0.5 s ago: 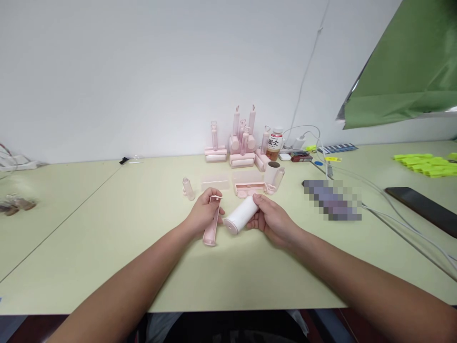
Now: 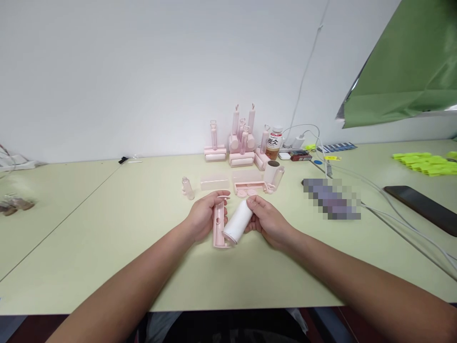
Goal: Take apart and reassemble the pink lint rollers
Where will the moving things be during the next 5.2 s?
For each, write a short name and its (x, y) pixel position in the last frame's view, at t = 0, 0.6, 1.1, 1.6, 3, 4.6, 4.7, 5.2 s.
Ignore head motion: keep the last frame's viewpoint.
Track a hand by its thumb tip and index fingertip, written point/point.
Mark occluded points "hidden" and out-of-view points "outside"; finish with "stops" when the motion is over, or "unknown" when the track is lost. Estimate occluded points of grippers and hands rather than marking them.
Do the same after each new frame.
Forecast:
white lint roll: (239, 220) (235, 232) (239, 221) (235, 225) (239, 222) (239, 221) (240, 222) (246, 206)
pink roller frame: (220, 224) (219, 231) (215, 229) (220, 231) (232, 234) (240, 241) (240, 241) (243, 221)
left hand: (224, 202)/(229, 194) (229, 209)/(231, 199) (226, 207)/(228, 204) (226, 216)/(225, 201) (223, 213)/(239, 209) (242, 226)/(238, 213) (243, 226)/(237, 213) (207, 185)/(195, 177)
right hand: (246, 199)/(247, 207) (237, 205)/(241, 215) (244, 197)/(245, 206) (241, 201)/(243, 210) (240, 235)/(232, 194) (238, 238)/(228, 199) (236, 239)/(226, 200) (242, 216)/(239, 191)

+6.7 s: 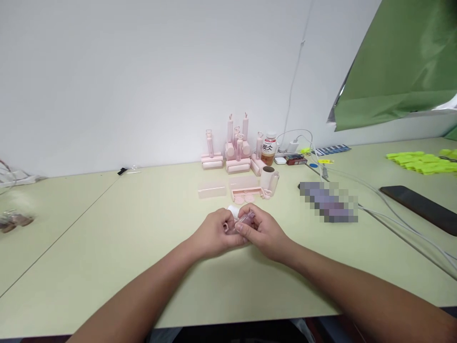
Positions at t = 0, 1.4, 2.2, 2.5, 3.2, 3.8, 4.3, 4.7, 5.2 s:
white lint roll: (234, 211) (244, 214) (244, 218) (238, 226) (210, 203) (209, 201) (212, 202) (213, 202) (217, 206)
pink roller frame: hidden (237, 222) (243, 226) (241, 234) (218, 208) (217, 207) (218, 211) (219, 212) (225, 214)
translucent pink roller handle: (241, 222) (254, 242) (246, 240) (230, 261) (235, 221) (240, 222) (239, 223) (239, 223) (242, 227)
left hand: (247, 238)/(234, 232) (225, 212)/(227, 213) (234, 231)/(239, 217) (238, 241)/(235, 222) (218, 204)/(218, 203) (216, 203)/(216, 196) (219, 205)/(219, 199) (221, 206)/(219, 196) (225, 211)/(222, 198)
right hand: (235, 226)/(239, 222) (241, 249)/(234, 246) (240, 258)/(248, 253) (239, 271)/(237, 268) (236, 231)/(236, 227) (241, 230)/(230, 219) stops

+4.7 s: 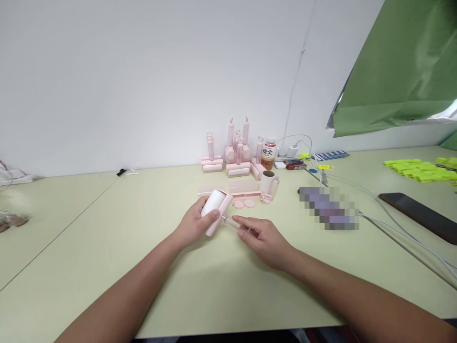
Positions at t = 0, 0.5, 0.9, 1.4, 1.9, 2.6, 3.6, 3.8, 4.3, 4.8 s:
white lint roll: (213, 205) (217, 209) (218, 216) (214, 219) (221, 207) (226, 205) (215, 184) (212, 173) stops
pink roller frame: (219, 215) (225, 218) (225, 223) (222, 227) (228, 216) (231, 215) (215, 180) (212, 168) stops
translucent pink roller handle: (239, 227) (242, 231) (249, 253) (248, 253) (248, 244) (249, 244) (209, 162) (205, 152) (207, 151) (210, 153)
translucent pink roller cover: (206, 191) (206, 191) (206, 191) (208, 196) (214, 194) (224, 202) (216, 189) (212, 176) stops
left hand: (221, 209)/(219, 199) (225, 214)/(222, 201) (210, 197)/(212, 194) (205, 202)/(202, 191) (208, 195)/(209, 195) (218, 204)/(219, 205) (211, 165)/(209, 165) (207, 154)/(206, 154) (209, 153)/(203, 147) (231, 124)/(233, 117)
right hand: (239, 230)/(230, 218) (240, 232)/(229, 220) (235, 236)/(228, 232) (234, 241)/(228, 235) (236, 231)/(231, 223) (236, 229)/(232, 222) (231, 238)/(224, 238) (230, 246)/(223, 242) (228, 255)/(220, 250) (223, 260)/(215, 256)

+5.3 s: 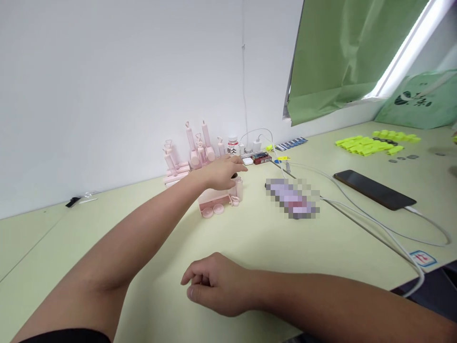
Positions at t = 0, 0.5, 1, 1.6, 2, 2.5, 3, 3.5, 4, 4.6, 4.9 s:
white lint roll: (235, 186) (228, 173) (181, 231) (194, 238) (200, 243) (199, 241) (200, 242) (186, 230) (179, 236) (185, 230) (187, 232)
round pink end cap: (219, 209) (219, 209) (221, 217) (223, 227) (218, 220) (206, 227) (192, 226) (177, 224) (163, 223) hidden hidden
round pink end cap: (208, 212) (208, 212) (208, 212) (208, 212) (208, 212) (208, 212) (208, 212) (208, 212) (212, 218) (209, 224) (207, 227)
left hand: (232, 182)/(244, 173) (226, 173)/(231, 155) (182, 224)/(169, 201) (202, 251)/(203, 230) (205, 257)/(208, 240) (208, 250)/(207, 234) (211, 251)/(211, 239) (192, 235)/(182, 211) (170, 217)/(166, 223) (174, 227)/(172, 227) (176, 227)/(173, 229)
right hand: (193, 296)/(180, 289) (201, 261)/(193, 253) (215, 229)/(211, 218) (223, 232)/(220, 229) (212, 224)/(205, 220) (208, 228)/(199, 217) (205, 235)/(198, 213) (203, 235)/(203, 204) (213, 229)/(209, 215) (217, 228)/(223, 228) (204, 236)/(213, 231)

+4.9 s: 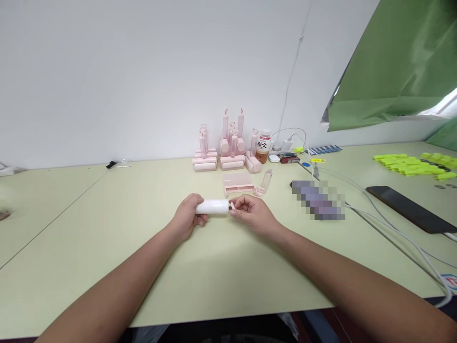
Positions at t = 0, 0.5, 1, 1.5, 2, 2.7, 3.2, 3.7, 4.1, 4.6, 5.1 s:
white lint roll: (212, 207) (215, 207) (212, 202) (218, 216) (209, 211) (203, 203) (196, 197) (206, 206) (213, 210) (218, 217) (219, 217)
pink roller frame: (240, 190) (240, 190) (240, 190) (240, 190) (239, 189) (234, 191) (237, 218) (247, 234) (232, 232) (230, 230) (227, 231)
round pink end cap: hidden hidden hidden (208, 233) (203, 229) (199, 222) (194, 213) (203, 223) (213, 229) hidden hidden
left hand: (204, 200)/(201, 201) (207, 200)/(205, 202) (204, 198)/(203, 198) (222, 223)/(225, 203) (216, 218)/(216, 193) (209, 206)/(205, 184) (202, 196)/(197, 180) (211, 199)/(209, 188) (221, 202)/(214, 190) (225, 208)/(224, 198) (225, 227)/(230, 200)
right hand: (230, 213)/(237, 210) (229, 211)/(236, 208) (230, 212)/(237, 199) (231, 212)/(231, 201) (246, 200)/(245, 188) (243, 201)/(241, 189) (242, 207)/(240, 208) (235, 207)/(240, 209) (231, 209)/(235, 213) (231, 202)/(234, 214) (235, 212)/(235, 218)

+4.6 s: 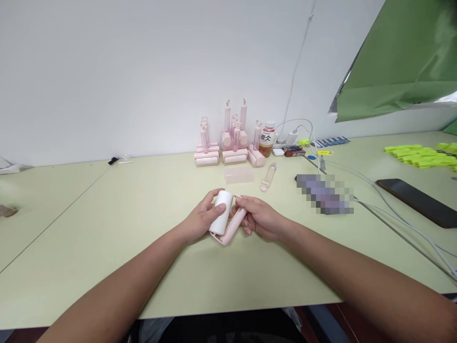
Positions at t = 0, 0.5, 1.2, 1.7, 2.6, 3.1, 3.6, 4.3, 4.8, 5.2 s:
white lint roll: (221, 212) (222, 213) (224, 221) (225, 223) (221, 217) (221, 212) (221, 210) (210, 196) (201, 197) (203, 198)
pink roller frame: (233, 225) (230, 226) (239, 217) (240, 218) (234, 215) (233, 212) (231, 210) (220, 195) (209, 197) (212, 201)
translucent pink roller handle: (270, 173) (270, 173) (270, 173) (270, 173) (270, 173) (270, 173) (270, 173) (271, 175) (263, 169) (231, 209)
left hand: (228, 203)/(227, 192) (228, 222)/(233, 195) (239, 232)/(231, 220) (237, 239)/(222, 223) (235, 229)/(218, 217) (235, 221)/(217, 213) (235, 216)/(216, 212) (218, 196)/(209, 203) (202, 180)/(209, 196) (213, 192)/(211, 194)
right hand: (234, 197)/(237, 209) (238, 207)/(238, 213) (232, 226)/(238, 222) (232, 234)/(238, 222) (230, 222)/(232, 216) (232, 215)/(227, 209) (233, 212)/(226, 205) (261, 179)/(263, 167) (260, 182)/(250, 175) (237, 217)/(226, 205)

